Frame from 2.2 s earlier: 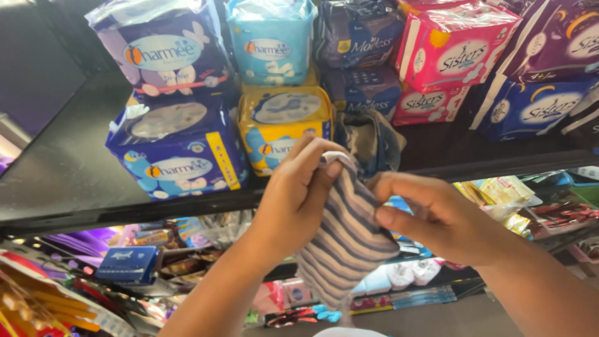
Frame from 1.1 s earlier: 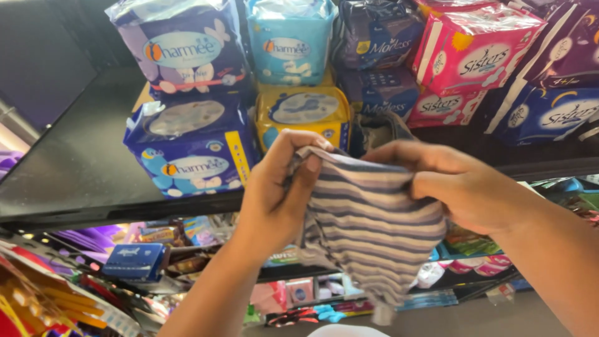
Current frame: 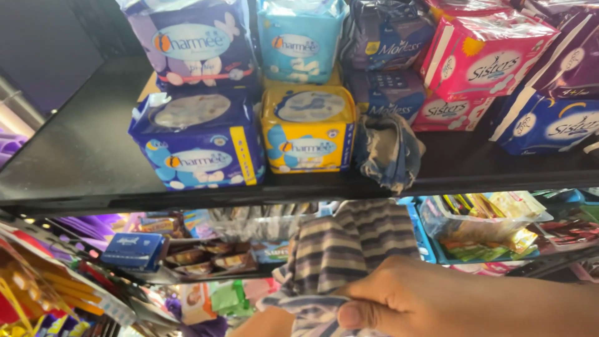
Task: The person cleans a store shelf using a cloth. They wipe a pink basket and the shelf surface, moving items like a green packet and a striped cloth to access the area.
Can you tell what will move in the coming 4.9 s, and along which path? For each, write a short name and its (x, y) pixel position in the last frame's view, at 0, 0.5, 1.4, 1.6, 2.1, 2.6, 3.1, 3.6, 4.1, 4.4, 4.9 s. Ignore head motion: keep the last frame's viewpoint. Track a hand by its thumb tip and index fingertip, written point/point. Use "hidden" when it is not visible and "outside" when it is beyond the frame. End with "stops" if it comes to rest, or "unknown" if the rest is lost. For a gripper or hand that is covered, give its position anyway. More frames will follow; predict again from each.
striped cloth: (346, 255) (357, 248) (391, 274) (398, 231) (389, 214) (367, 242) (319, 260) (335, 270) (340, 278) (319, 273) (243, 272)
frayed denim rag: (388, 150) (388, 150) (388, 150) (388, 150) (391, 138) (364, 145) (301, 175) (317, 191) (319, 198) (298, 200) (221, 207)
right hand: (344, 317)/(366, 325) (367, 207)/(363, 183) (391, 240)/(382, 213) (399, 191)/(407, 178) (415, 144)/(420, 127) (383, 175)/(391, 158) (300, 202)/(320, 182) (317, 217)/(337, 182) (323, 222)/(329, 182) (306, 222)/(305, 181) (254, 224)/(216, 180)

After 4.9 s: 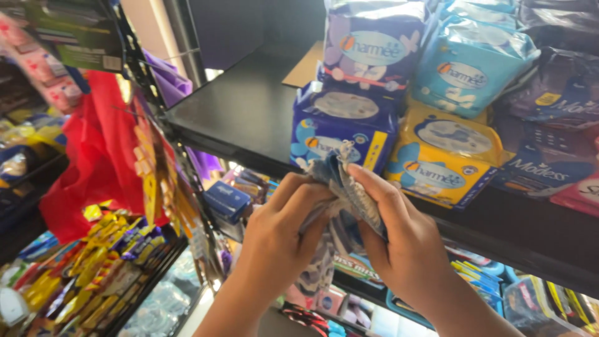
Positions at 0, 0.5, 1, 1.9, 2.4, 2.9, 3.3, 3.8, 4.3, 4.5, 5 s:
striped cloth: (316, 257) (268, 229) (232, 165) (263, 122) (200, 130) (236, 118) (236, 118) (237, 97) (256, 80) (265, 81) (266, 79)
frayed denim rag: (350, 195) (274, 167) (255, 114) (249, 100) (285, 97) (404, 120) (419, 133) (442, 124) stops
left hand: (327, 214)/(329, 194) (241, 193)/(232, 177) (171, 130)/(190, 115) (165, 76)/(166, 37) (188, 77)/(204, 35) (315, 94)/(318, 39) (281, 104)/(284, 49) (217, 133)/(231, 119) (245, 120)/(265, 103) (253, 114)/(272, 97) (255, 100)/(268, 82)
right hand: (365, 222)/(359, 170) (292, 203)/(246, 156) (225, 144)/(179, 105) (153, 124)/(162, 45) (222, 117)/(194, 47) (345, 104)/(339, 66) (305, 110)/(317, 52) (212, 126)/(212, 93) (250, 108)/(250, 78) (258, 104)/(264, 77) (258, 101)/(269, 77)

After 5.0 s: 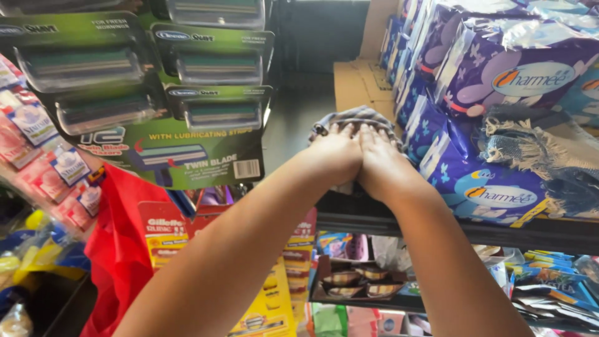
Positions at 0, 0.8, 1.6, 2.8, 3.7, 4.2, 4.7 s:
striped cloth: (356, 126) (353, 175) (287, 161) (308, 119) (315, 110) (366, 79) (321, 80)
left hand: (358, 156)/(365, 130) (363, 240)/(358, 188) (322, 245)/(299, 170) (326, 210)/(289, 131) (338, 180)/(307, 143) unknown
right hand: (364, 156)/(367, 124) (382, 233)/(370, 190) (315, 226)/(300, 168) (304, 136)/(308, 113) (297, 111)/(322, 80) (313, 82)/(337, 50) (308, 72)/(333, 56)

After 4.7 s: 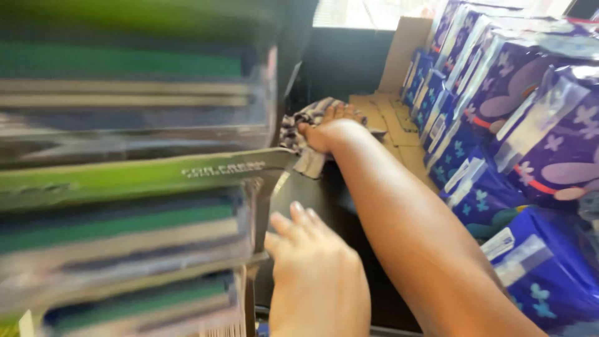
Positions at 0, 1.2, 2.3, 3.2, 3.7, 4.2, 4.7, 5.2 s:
striped cloth: (314, 131) (344, 129) (308, 130) (371, 121) (348, 117) (344, 117) (271, 79) (295, 110)
left hand: (349, 327)/(320, 289) (311, 131)/(308, 130) (296, 134)/(295, 111) (354, 148)/(356, 135) (335, 157)/(341, 126) (319, 143)/(317, 123) (276, 88)/(267, 83) (297, 110)/(289, 102)
right hand: (298, 125)/(331, 103) (309, 148)/(325, 116) (313, 125)/(315, 110) (348, 132)/(366, 111) (334, 119)/(368, 106) (346, 115)/(357, 105) (272, 76)/(275, 74) (295, 106)/(292, 99)

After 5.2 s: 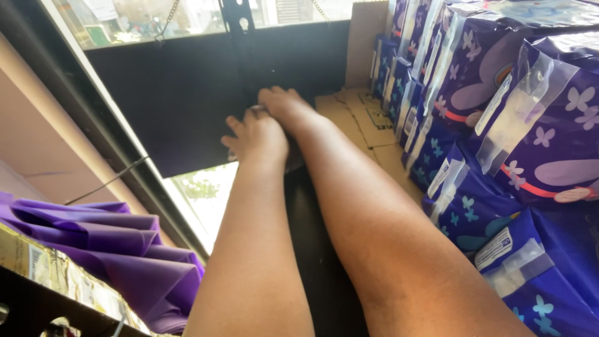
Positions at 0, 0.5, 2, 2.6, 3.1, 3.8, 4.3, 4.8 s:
striped cloth: (267, 114) (345, 87) (258, 85) outside outside (258, 99) (392, 62) (317, 85)
left hand: (266, 115)/(256, 106) (311, 131)/(313, 108) (281, 50)/(284, 68) outside (278, 40)/(262, 10) (279, 82)/(273, 66) (345, 125)/(340, 103) (277, 92)/(276, 86)
right hand: (267, 110)/(263, 102) (309, 110)/(310, 100) (289, 54)/(283, 65) outside outside (285, 79)/(286, 72) (342, 86)/(371, 58) (298, 112)/(299, 110)

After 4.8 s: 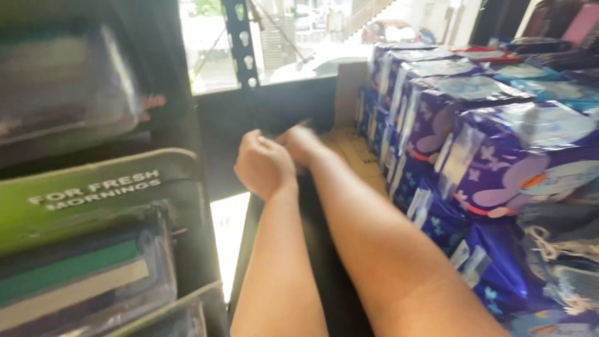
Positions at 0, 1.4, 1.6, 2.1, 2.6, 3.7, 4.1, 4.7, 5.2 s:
striped cloth: (301, 126) (336, 227) (345, 301) outside outside outside (424, 274) outside outside
left hand: (267, 141)/(266, 134) (366, 239)/(338, 243) (407, 299)/(365, 297) outside outside outside/(424, 301) (447, 291)/(417, 235) outside outside
right hand: (286, 152)/(287, 149) (350, 321)/(332, 306) outside outside outside outside outside outside outside

